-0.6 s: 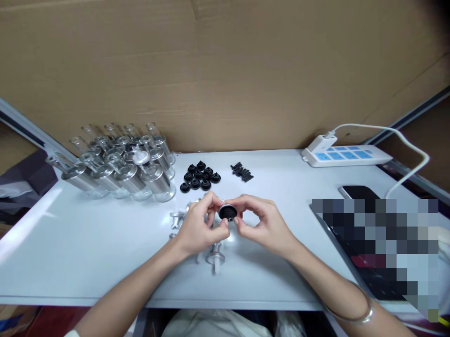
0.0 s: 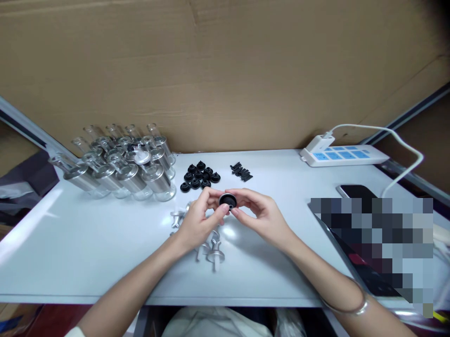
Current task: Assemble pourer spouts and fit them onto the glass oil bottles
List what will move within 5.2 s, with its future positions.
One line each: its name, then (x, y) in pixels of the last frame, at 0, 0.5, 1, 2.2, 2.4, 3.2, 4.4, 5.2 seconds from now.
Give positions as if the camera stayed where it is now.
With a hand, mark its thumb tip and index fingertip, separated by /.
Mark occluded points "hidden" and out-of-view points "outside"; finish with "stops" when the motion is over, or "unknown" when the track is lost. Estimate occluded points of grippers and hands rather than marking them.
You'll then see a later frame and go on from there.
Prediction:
black ribbed stopper: (228, 201) (227, 203) (234, 203) (229, 207) (230, 207) (230, 211) (229, 206) (224, 206)
black spout flap lever: hidden hidden hidden hidden hidden hidden (263, 175) (235, 198)
left hand: (228, 204)/(224, 200) (227, 209)/(225, 200) (230, 211)/(226, 195) (226, 208)/(233, 196) (227, 210)/(234, 197) (231, 215)/(238, 197) stops
right hand: (231, 209)/(224, 195) (232, 211)/(225, 197) (232, 208)/(236, 195) (230, 213)/(230, 197) (232, 211)/(231, 200) (242, 201)/(239, 193) (258, 177)/(259, 175) (236, 197)/(237, 195)

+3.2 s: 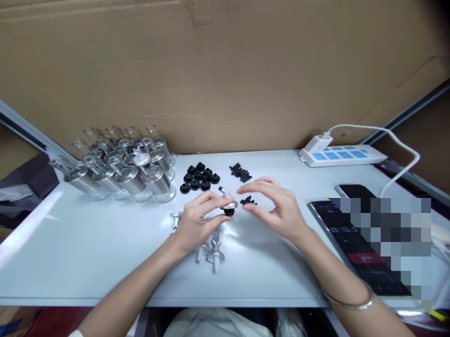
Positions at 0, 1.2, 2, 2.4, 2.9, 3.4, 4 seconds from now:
black ribbed stopper: (229, 212) (228, 207) (223, 207) (220, 209) (222, 210) stops
black spout flap lever: hidden (261, 176) (234, 199) (232, 199) (238, 191) (236, 194) (234, 193)
left hand: (230, 215)/(237, 198) (230, 212)/(235, 197) (232, 215)/(235, 199) (230, 213)/(233, 203) (229, 216)/(223, 180) (232, 221)/(237, 188) (233, 219)/(231, 188)
right hand: (241, 202)/(238, 194) (257, 178)/(258, 176) (235, 198)/(236, 196) (232, 203)/(234, 198) (239, 194)/(238, 187) (239, 196)/(233, 190) (246, 193)/(236, 185)

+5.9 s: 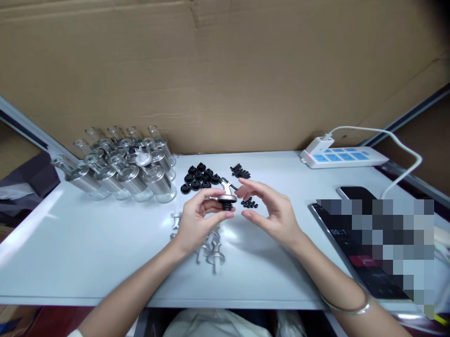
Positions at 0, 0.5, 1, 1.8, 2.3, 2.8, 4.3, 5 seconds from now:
silver pourer spout: (227, 193) (230, 198) (233, 195) (243, 191) (261, 184) (275, 182) (256, 173) (246, 182)
black ribbed stopper: (227, 205) (232, 211) (231, 205) (236, 197) (252, 192) (264, 188) (250, 187) (240, 194)
black spout flap lever: (229, 183) (227, 188) (230, 183) (253, 184) (274, 174) (293, 173) (268, 157) (258, 170)
glass oil bottle with steel sleeve: (133, 181) (133, 181) (133, 181) (133, 181) (130, 178) (140, 212) (235, 216) (234, 215)
left hand: (234, 215)/(224, 191) (227, 204)/(228, 201) (223, 207)/(237, 200) (114, 162)/(92, 152) (131, 159)/(112, 152) (144, 188)/(90, 150) (229, 167)/(238, 176) (235, 165)/(254, 170)
right hand: (238, 209)/(236, 181) (239, 204)/(232, 203) (236, 207)/(240, 194) (242, 198)/(240, 176) (262, 190)/(259, 171) (278, 188)/(278, 168) (268, 175)/(247, 160) (252, 189)/(241, 162)

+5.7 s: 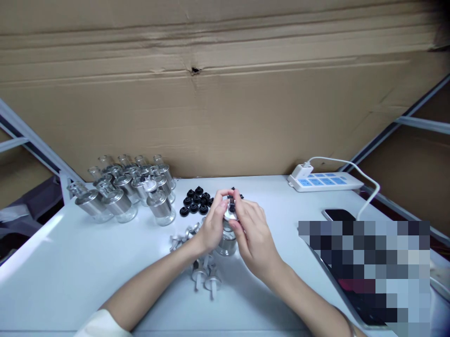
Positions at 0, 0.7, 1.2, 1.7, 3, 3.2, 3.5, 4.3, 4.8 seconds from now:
silver pourer spout: (230, 213) (232, 216) (232, 217) (233, 218) (116, 189) (124, 187) (127, 185) stops
glass oil bottle with steel sleeve: (226, 240) (228, 240) (227, 242) (229, 245) (128, 216) (132, 213) (138, 206) stops
left hand: (225, 198)/(236, 197) (228, 201)/(238, 202) (229, 203)/(240, 203) (230, 205)/(237, 205) (99, 181)/(116, 184) (111, 180)/(124, 182) (116, 182)/(119, 180) (200, 258)/(199, 254) (202, 262)/(202, 261)
right hand: (233, 221)/(236, 190) (235, 223)/(236, 195) (233, 225)/(232, 198) (234, 226)/(232, 202) unknown

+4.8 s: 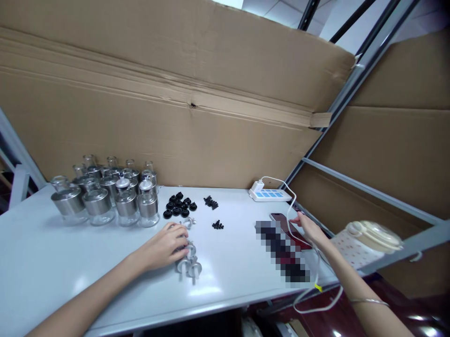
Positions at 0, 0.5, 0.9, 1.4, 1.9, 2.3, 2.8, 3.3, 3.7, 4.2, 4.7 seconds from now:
silver pourer spout: hidden (188, 245) (188, 234) (199, 214) (206, 217) (203, 218) (206, 222) (208, 227) (208, 229) (211, 232) (211, 234)
left hand: (188, 249)/(187, 251) (185, 240)/(188, 244) (183, 233)/(188, 233) (200, 235)/(196, 216) (206, 228)/(206, 213) (203, 229)/(203, 213) (201, 233)/(210, 227) (206, 238)/(211, 230) (207, 239)/(213, 231) (209, 243)/(215, 235) (210, 242)/(214, 237)
right hand: (297, 212)/(293, 222) (273, 216)/(269, 217) (189, 240)/(188, 236) (206, 214)/(202, 215) (210, 221)/(208, 215) (209, 223)/(205, 219) (207, 218)/(206, 219) (209, 217)/(206, 223) (211, 217)/(209, 227) (212, 217)/(214, 233) (222, 206)/(218, 209)

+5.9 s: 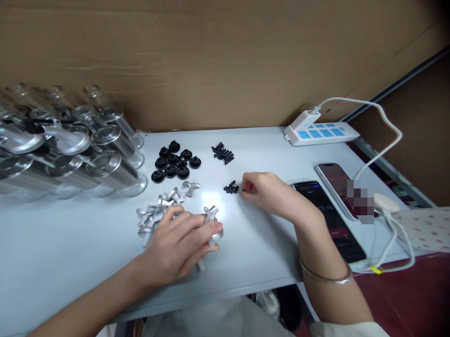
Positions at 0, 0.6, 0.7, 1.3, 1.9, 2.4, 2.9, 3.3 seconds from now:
silver pourer spout: (213, 226) (203, 213) (203, 214) (208, 218) (210, 219) (213, 225) (215, 230) (215, 229)
small black spout cap: hidden (222, 191) (221, 191) (216, 204) (219, 205) (221, 212) stops
left hand: (209, 238)/(219, 228) (200, 233)/(209, 217) (200, 236)/(210, 218) (202, 241)/(214, 226) (202, 241)/(216, 230) (204, 245)/(220, 237) (207, 247)/(219, 241) (210, 248)/(220, 239)
right hand: (247, 192)/(247, 194) (222, 192)/(211, 190) (219, 195)/(211, 191) (217, 208)/(216, 207) (216, 210)/(216, 200) (221, 206)/(214, 209) (225, 213)/(219, 213) (226, 211)/(221, 211)

